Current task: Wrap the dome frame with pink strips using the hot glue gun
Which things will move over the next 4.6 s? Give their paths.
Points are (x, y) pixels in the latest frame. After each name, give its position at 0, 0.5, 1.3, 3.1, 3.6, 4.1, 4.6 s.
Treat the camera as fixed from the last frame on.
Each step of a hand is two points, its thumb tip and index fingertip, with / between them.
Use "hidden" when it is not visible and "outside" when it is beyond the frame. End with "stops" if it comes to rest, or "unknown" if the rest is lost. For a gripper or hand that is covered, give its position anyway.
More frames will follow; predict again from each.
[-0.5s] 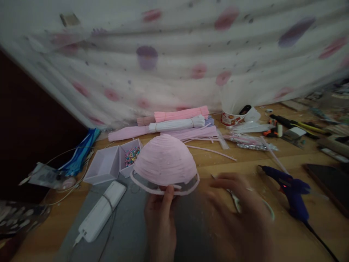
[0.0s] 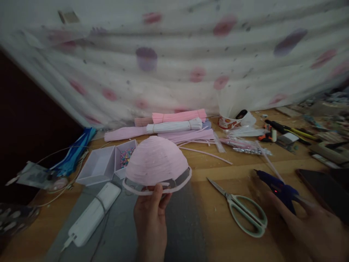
dome frame wrapped in pink strips: (157, 164) (157, 166) (157, 166) hidden hidden hidden (170, 168)
blue hot glue gun: (281, 191) (281, 191) (281, 191) (281, 191) (281, 191) (281, 191) (301, 210)

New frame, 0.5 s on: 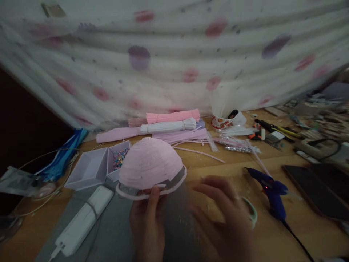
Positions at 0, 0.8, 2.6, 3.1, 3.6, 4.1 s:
dome frame wrapped in pink strips: (151, 167) (151, 167) hidden hidden hidden (164, 169)
blue hot glue gun: (270, 188) (270, 188) (270, 188) (270, 188) (270, 188) (288, 205)

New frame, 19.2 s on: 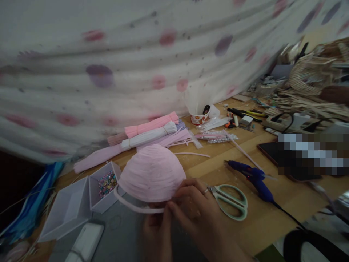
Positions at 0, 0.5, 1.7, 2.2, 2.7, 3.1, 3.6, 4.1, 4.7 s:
dome frame wrapped in pink strips: (152, 177) (151, 180) (152, 176) (151, 172) (152, 170) (167, 161) (163, 158) (155, 161) (143, 166)
left hand: (167, 200)/(168, 200) (171, 200)/(171, 200) (165, 205)/(167, 201) (159, 199)/(161, 196) (154, 198)/(161, 194) (149, 189)/(157, 188) (162, 178)/(163, 166) (134, 191)/(145, 200) (157, 204)/(163, 203)
right hand: (173, 200)/(175, 201) (175, 199)/(176, 202) (174, 196)/(175, 198) (190, 196)/(183, 195) (176, 200)/(171, 201) (182, 193)/(180, 199) (184, 188)/(177, 189) (183, 181)/(176, 182) (163, 203)/(162, 189)

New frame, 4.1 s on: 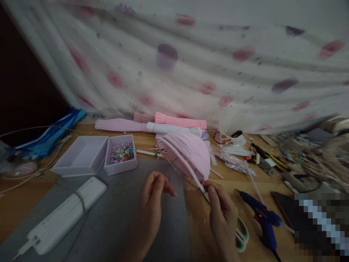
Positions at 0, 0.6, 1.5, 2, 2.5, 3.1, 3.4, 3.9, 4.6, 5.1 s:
dome frame wrapped in pink strips: (185, 156) (178, 156) (173, 159) (174, 159) (172, 164) (174, 164) (176, 164) (174, 166) (176, 170) (176, 168)
left hand: (162, 173)/(167, 185) (185, 196)/(192, 198) (187, 203)/(170, 200) (167, 202)/(151, 204) (165, 204)/(156, 203) unknown
right hand: (208, 188)/(200, 185) (188, 198)/(191, 185) (180, 209)/(186, 190) (182, 205)/(187, 189) (184, 200)/(182, 195) (185, 200)/(183, 198) (186, 201)/(187, 197) (188, 204)/(190, 196) (191, 198)/(194, 201) (191, 194)/(193, 200)

